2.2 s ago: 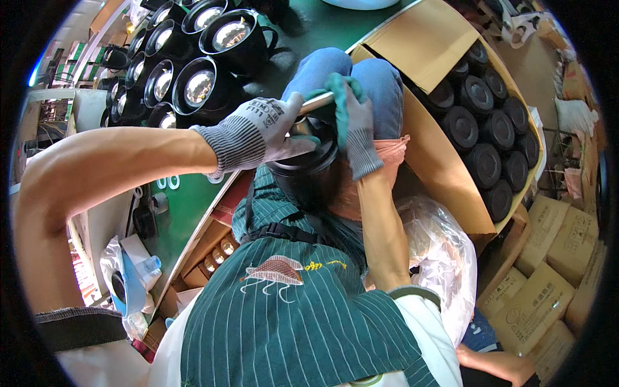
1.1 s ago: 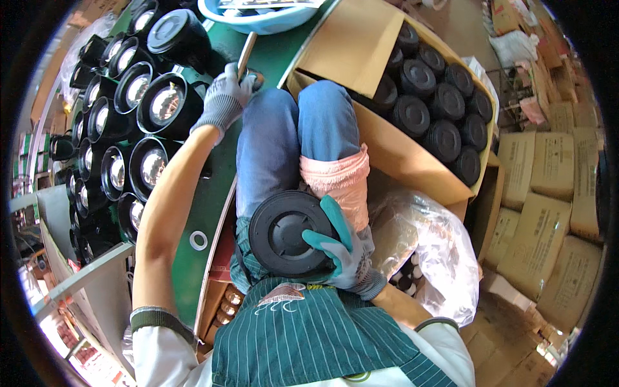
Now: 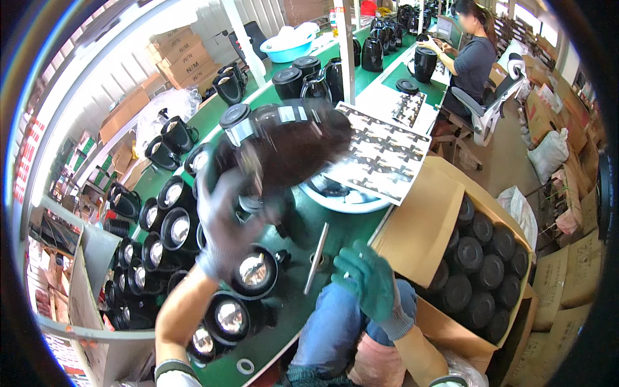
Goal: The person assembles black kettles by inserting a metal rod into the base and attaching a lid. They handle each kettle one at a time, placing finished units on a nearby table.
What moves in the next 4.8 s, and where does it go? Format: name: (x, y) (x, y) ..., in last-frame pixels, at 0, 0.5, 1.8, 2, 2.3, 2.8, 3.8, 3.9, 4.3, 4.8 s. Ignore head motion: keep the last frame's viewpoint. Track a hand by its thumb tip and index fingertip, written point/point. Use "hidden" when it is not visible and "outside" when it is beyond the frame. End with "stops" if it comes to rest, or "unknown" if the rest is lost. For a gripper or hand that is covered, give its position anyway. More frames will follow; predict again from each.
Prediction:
black kettle: (285, 145) (256, 89) (247, 125) stops
black kettle: hidden hidden (314, 272) (373, 325) (341, 355) (306, 359) (342, 367) (343, 368) (346, 365) (341, 365)
left hand: (268, 202)/(254, 170) (253, 94)/(253, 78) (277, 306)/(286, 293) (308, 362)/(311, 342) (304, 350)/(314, 337) (317, 348)/(326, 338) (331, 365)/(342, 357) (330, 364)/(341, 357) (325, 358)/(334, 349) (298, 346)/(302, 323)
right hand: (379, 260)/(358, 244) (375, 263)/(344, 257) (323, 302)/(315, 266) (378, 362)/(389, 346) outside (436, 303)/(467, 279) outside/(397, 370) outside/(400, 371) outside/(409, 369) outside/(409, 346)

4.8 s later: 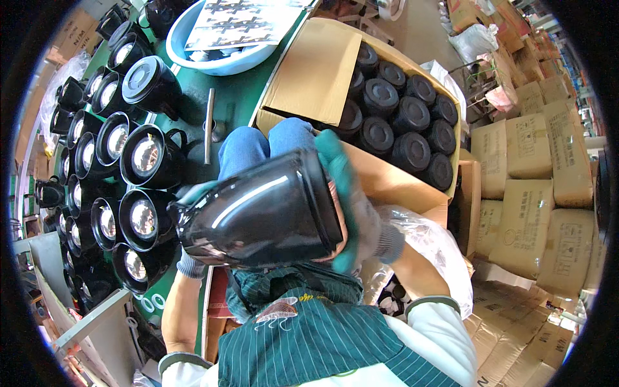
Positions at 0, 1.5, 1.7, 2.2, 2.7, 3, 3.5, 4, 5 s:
metal T-handle wrench: (210, 127) (210, 127) (210, 127) (210, 127) (221, 107) (252, 182) (251, 195) (255, 210) (258, 203)
black kettle: (256, 215) (241, 223) (248, 223) (271, 223) (273, 211) (263, 230) (258, 235) stops
round black screw-on base lid: (325, 203) (302, 214) (327, 200) (271, 199) (270, 193) (261, 218) (275, 223) (264, 231) (245, 220)
left hand: (209, 210)/(210, 186) (188, 209)/(217, 199) (142, 219)/(192, 190) (213, 221)/(213, 198) (225, 127)/(218, 106) (247, 210)/(245, 180) (275, 223)/(232, 201) (218, 176)/(224, 145) (291, 142)/(297, 121)
right hand: (328, 237)/(324, 163) (319, 280)/(288, 168) (321, 216)/(302, 178) (294, 222)/(275, 180) (299, 158)/(273, 147) (298, 163)/(273, 151) (233, 159)/(216, 159) (295, 183)/(267, 178) (259, 310)/(238, 275)

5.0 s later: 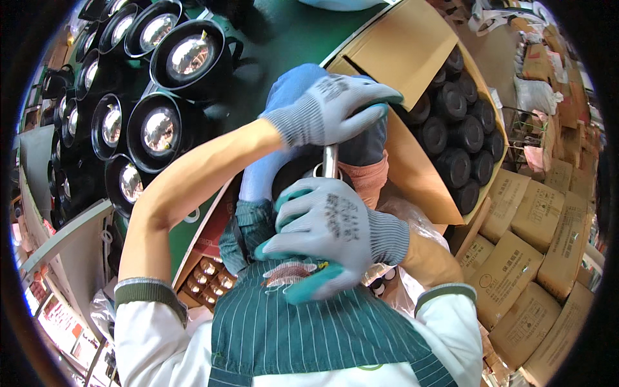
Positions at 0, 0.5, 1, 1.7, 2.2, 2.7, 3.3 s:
metal T-handle wrench: (330, 166) (313, 194) (300, 202) (282, 47) (266, 44) stops
black kettle: (300, 182) (300, 182) (300, 182) (324, 233) (404, 135) hidden hidden
round black screw-on base lid: (305, 179) (309, 202) (312, 210) (325, 228) (475, 142) hidden hidden
left hand: (382, 111)/(394, 91) (335, 171)/(304, 156) (320, 212)/(305, 195) (282, 65)/(276, 29) (296, 121)/(303, 57) unknown
right hand: (299, 297)/(274, 244) (348, 138)/(337, 99) (301, 169)/(301, 128) (322, 274)/(330, 240) (479, 180)/(464, 140) (359, 42)/(322, 32) (373, 47)/(327, 42)

